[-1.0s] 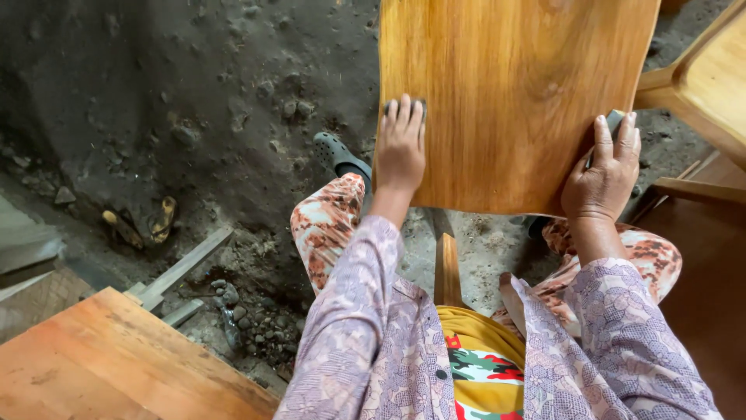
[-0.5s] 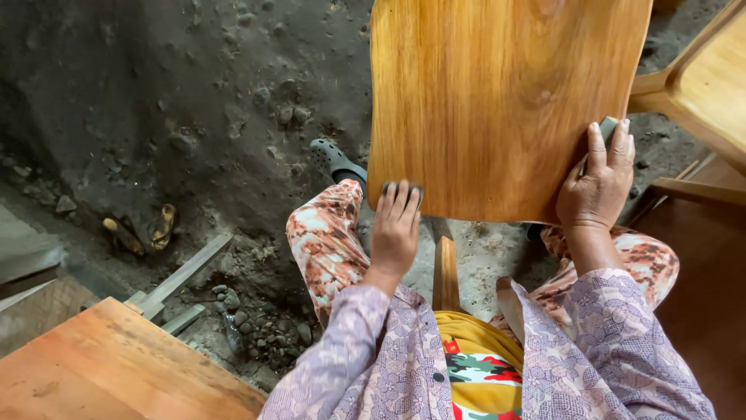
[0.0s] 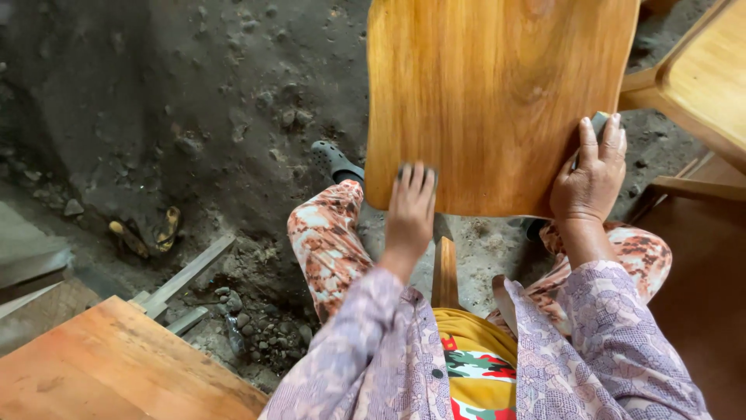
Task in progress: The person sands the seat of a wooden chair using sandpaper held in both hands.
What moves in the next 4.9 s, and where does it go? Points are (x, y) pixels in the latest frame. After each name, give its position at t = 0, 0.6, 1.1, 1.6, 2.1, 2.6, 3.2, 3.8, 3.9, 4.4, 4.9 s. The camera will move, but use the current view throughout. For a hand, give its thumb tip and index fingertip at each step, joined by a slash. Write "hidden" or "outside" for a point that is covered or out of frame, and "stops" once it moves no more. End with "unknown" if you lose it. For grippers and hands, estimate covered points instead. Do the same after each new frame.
dark gray sandpaper pad: (416, 177) (436, 154) (456, 102) (459, 155) (455, 188) (478, 119) (485, 115) (436, 174) (439, 146) (405, 178) (393, 187)
left hand: (433, 194)/(431, 173) (451, 174)/(454, 151) (476, 120)/(473, 97) (474, 175)/(477, 152) (469, 211)/(472, 187) (494, 143)/(497, 117) (504, 136)/(503, 111) (452, 193)/(450, 169) (456, 163)/(453, 140) (420, 195)/(419, 173) (410, 207)/(405, 185)

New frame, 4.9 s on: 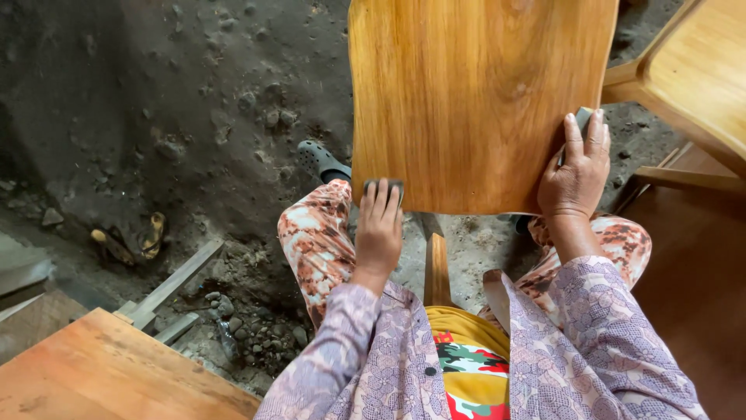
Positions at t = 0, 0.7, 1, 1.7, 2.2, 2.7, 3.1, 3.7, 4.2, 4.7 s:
dark gray sandpaper pad: (384, 190) (375, 174) (380, 136) (383, 181) (387, 103) (410, 137) (408, 156) (421, 91) (374, 176) (374, 98)
left hand: (401, 210)/(396, 187) (385, 194)/(385, 169) (392, 155)/(393, 130) (398, 200)/(395, 178) (398, 119)/(398, 94) (421, 159)/(426, 135) (418, 180)/(422, 152) (441, 109)/(436, 82) (391, 192)/(385, 169) (388, 120)/(385, 91)

